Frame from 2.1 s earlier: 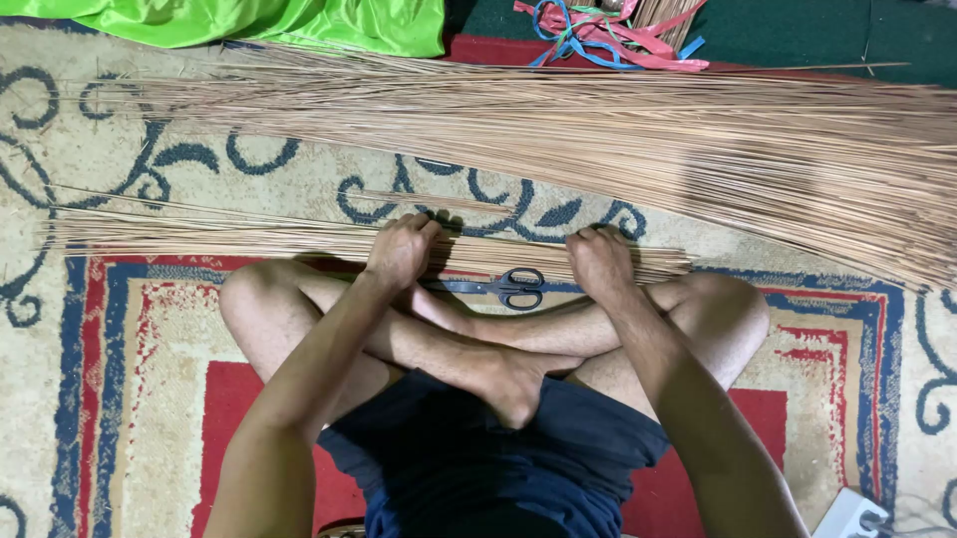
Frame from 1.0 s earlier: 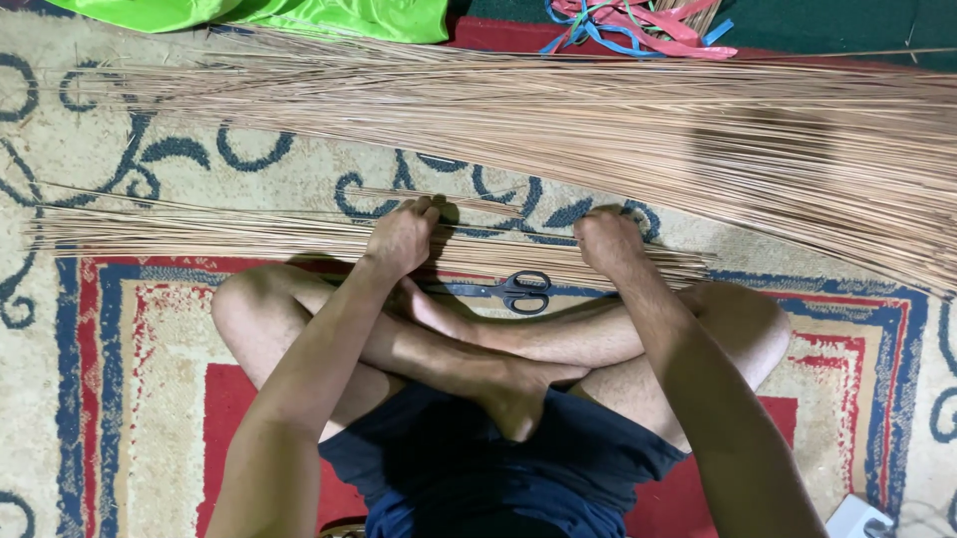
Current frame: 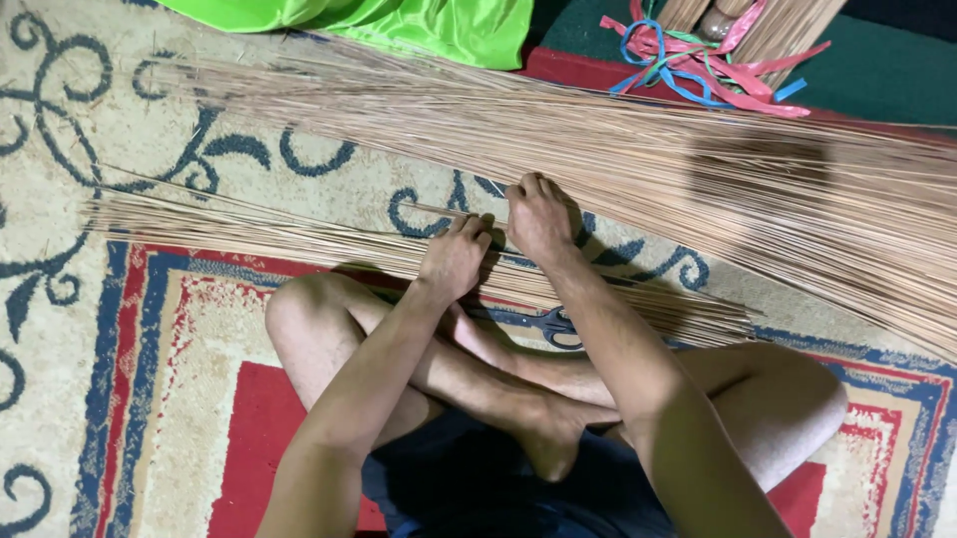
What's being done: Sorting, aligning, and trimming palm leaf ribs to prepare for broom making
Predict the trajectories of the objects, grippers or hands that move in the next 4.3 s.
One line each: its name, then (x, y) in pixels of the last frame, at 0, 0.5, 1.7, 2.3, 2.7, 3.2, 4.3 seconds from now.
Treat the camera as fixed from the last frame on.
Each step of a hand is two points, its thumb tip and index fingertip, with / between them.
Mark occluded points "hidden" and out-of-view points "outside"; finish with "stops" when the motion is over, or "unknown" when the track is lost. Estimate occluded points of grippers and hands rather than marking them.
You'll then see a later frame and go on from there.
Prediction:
thin palm leaf rib: (419, 239) (416, 235) (424, 219) (457, 233) (467, 245) (476, 248) (489, 256)
thin palm leaf rib: hidden hidden (521, 132) (516, 232) (526, 252) (501, 252) (514, 259)
left hand: (473, 258)/(483, 244) (475, 254)/(487, 241) (485, 245)/(486, 240) (491, 237)/(492, 237) (501, 261)/(496, 245) (460, 250)/(455, 246) (477, 260)/(486, 259)
right hand: (513, 211)/(514, 200) (524, 223)/(528, 222) (550, 147)/(554, 140) (587, 257)/(579, 257) (606, 275)/(602, 283) (631, 287)/(634, 294) (639, 293)/(636, 306)

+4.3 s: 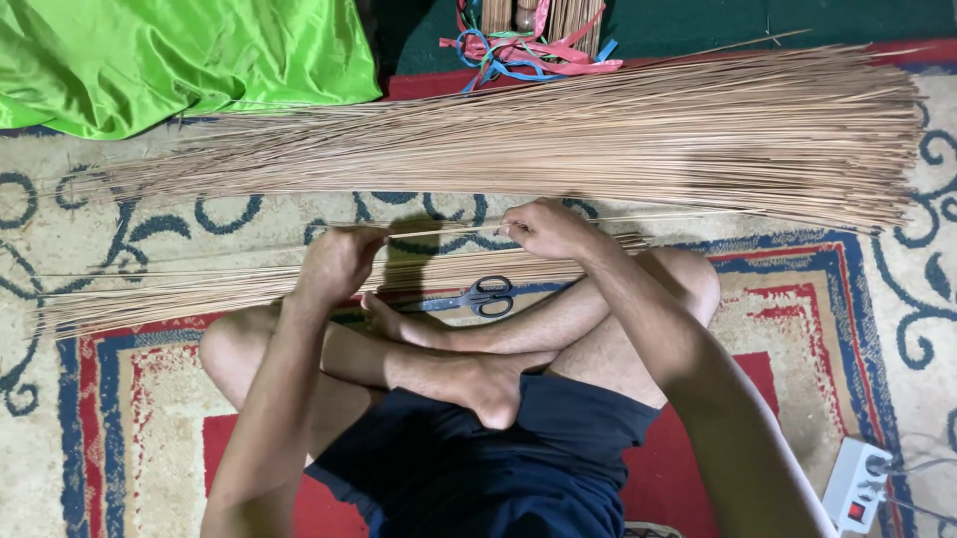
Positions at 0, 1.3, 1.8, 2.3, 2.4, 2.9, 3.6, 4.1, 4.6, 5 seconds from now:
thin palm leaf rib: (381, 238) (377, 249) (384, 258) stops
thin palm leaf rib: (404, 235) (392, 246) (392, 256) (385, 263) (382, 263) (380, 262) (382, 265) (387, 259) (384, 265) (386, 268)
left hand: (377, 248)/(386, 246) (455, 249)/(460, 247) (433, 259)/(433, 260) (434, 258)/(439, 257) (421, 260)/(423, 260) (422, 256)/(418, 260) (437, 261)/(431, 267) (443, 242)/(439, 254) (448, 238)/(444, 258) (452, 242)/(445, 264)
right hand: (513, 230)/(516, 243) (496, 234)/(497, 243) (508, 236)/(507, 249) (599, 211)/(601, 227) (616, 200)/(611, 219) (679, 151)/(599, 172) (685, 149)/(613, 166) (707, 152)/(632, 160) (635, 173)/(656, 146) (636, 174)/(654, 152)

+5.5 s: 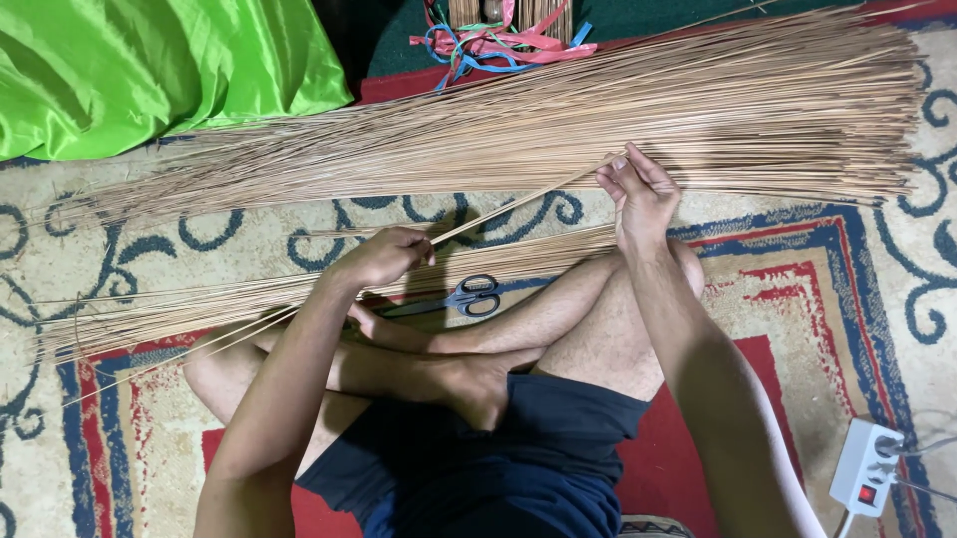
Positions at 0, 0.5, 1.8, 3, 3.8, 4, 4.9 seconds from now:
thin palm leaf rib: (362, 272) (380, 254) (453, 233) (572, 247) (626, 248) (633, 244) (637, 245)
thin palm leaf rib: (362, 275) (380, 254) (453, 233) (572, 247) (626, 248) (633, 244) (637, 245)
left hand: (429, 244)/(425, 266) (428, 245)/(431, 262) (412, 254)/(416, 249) (459, 273)/(463, 272) (421, 277)/(420, 266) (416, 285)/(421, 281) (388, 247)/(388, 227)
right hand: (616, 161)/(629, 144) (618, 167)/(637, 132) (567, 229)/(563, 231) (523, 259)/(519, 262) (470, 265)/(462, 263) (473, 256)/(458, 254) (473, 254)/(467, 235)

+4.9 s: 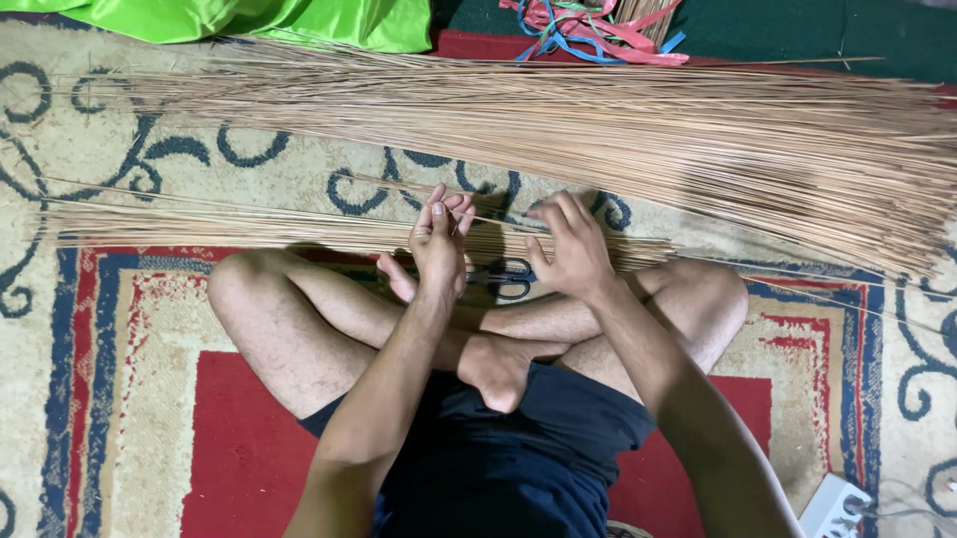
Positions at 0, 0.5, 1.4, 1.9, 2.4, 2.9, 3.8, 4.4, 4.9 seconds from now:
black-handled scissors: (496, 276) (493, 284) (503, 253) (502, 247) (500, 247) (498, 248) (481, 222) (494, 231) (499, 281)
thin palm leaf rib: (688, 265) (690, 265) (676, 278) (674, 273) (672, 272) (671, 272) (682, 277) (672, 270) (678, 289)
thin palm leaf rib: (688, 265) (690, 265) (676, 278) (674, 273) (672, 272) (671, 272) (682, 277) (672, 270) (678, 289)
left hand: (437, 207)/(440, 187) (437, 210)/(443, 191) (455, 227)/(465, 210) (458, 227)/(467, 210) (456, 230)/(465, 210) (455, 230)/(465, 209) (458, 227)/(475, 230) (450, 254)/(459, 238) (434, 253)/(445, 240)
right hand: (527, 234)/(528, 214) (508, 294)/(513, 280) (524, 286)/(546, 257) (514, 278)/(543, 254) (507, 277)/(536, 250) (503, 275)/(534, 252) (488, 244)/(506, 224) (518, 251)/(529, 228) (514, 262)/(529, 269)

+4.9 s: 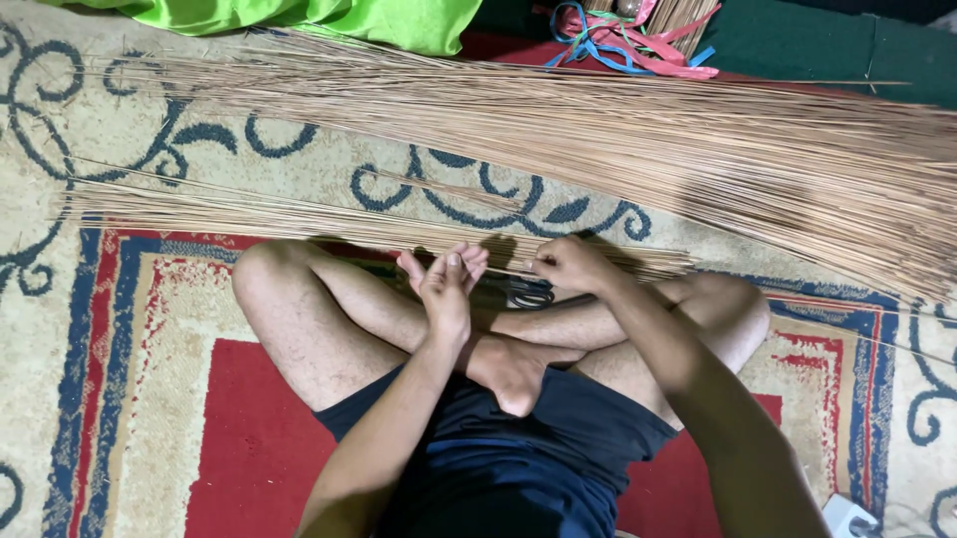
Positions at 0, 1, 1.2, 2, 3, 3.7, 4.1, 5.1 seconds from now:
thin palm leaf rib: (695, 303) (499, 214) (486, 217) (439, 223) (422, 224) (420, 212) (430, 157) (435, 117)
thin palm leaf rib: (695, 303) (499, 214) (486, 217) (439, 223) (422, 224) hidden hidden hidden
left hand: (452, 256)/(464, 242) (393, 217)/(402, 217) (421, 223)/(420, 202) (419, 235)/(422, 226) (432, 237)/(431, 233) (433, 231)/(433, 219) (439, 164)/(433, 156) (464, 126)/(462, 127)
right hand: (530, 268)/(545, 275) (582, 237)/(580, 234) (575, 240)/(573, 235) (576, 246)/(576, 242) (581, 251)/(585, 245) (580, 243)/(583, 238) (574, 181)/(582, 176) (569, 137)/(565, 135)

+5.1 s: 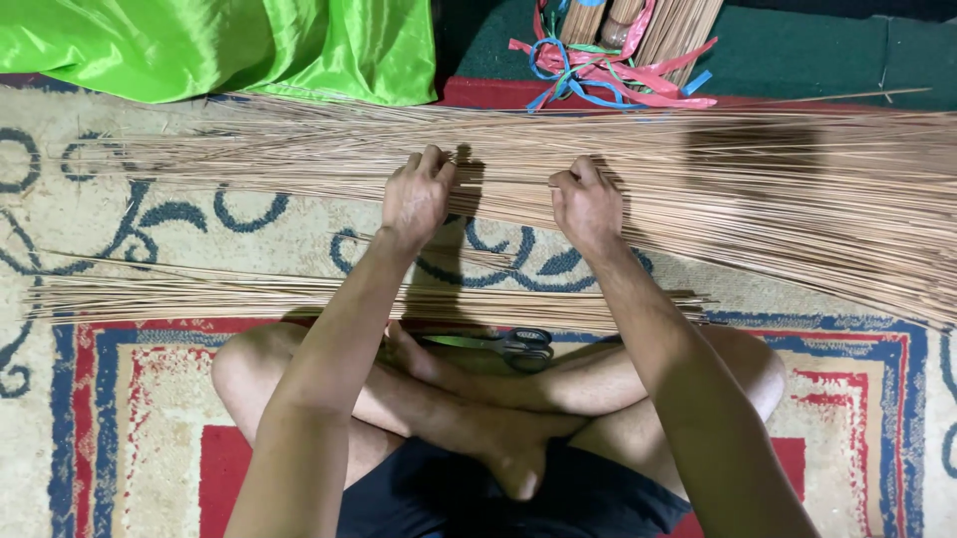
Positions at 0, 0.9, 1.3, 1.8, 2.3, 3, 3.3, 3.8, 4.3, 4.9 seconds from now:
thin palm leaf rib: (411, 178) (417, 267) (406, 274) (381, 296) (383, 295) (378, 298) (357, 333) (344, 333) (329, 375) (319, 374)
thin palm leaf rib: (449, 179) (435, 266) (415, 273) (381, 296) (375, 297) (361, 301) (330, 340) (309, 342) (295, 376) (293, 384)
left hand: (443, 184)/(442, 185) (431, 271)/(427, 271) (429, 281)/(431, 280) (472, 297)/(473, 295) (463, 296)/(468, 292) (443, 304)/(451, 298) (473, 330)/(484, 320) (475, 319)/(484, 312) (486, 332)/(492, 327) (509, 320)/(500, 330)
right hand: (558, 188)/(553, 186) (578, 271)/(578, 270) (572, 277)/(570, 271) (554, 287)/(545, 279) (588, 289)/(581, 283) (631, 291)/(626, 284) (595, 302)/(588, 295) (597, 304)/(589, 296) (618, 279)/(629, 261) (603, 278)/(615, 270)

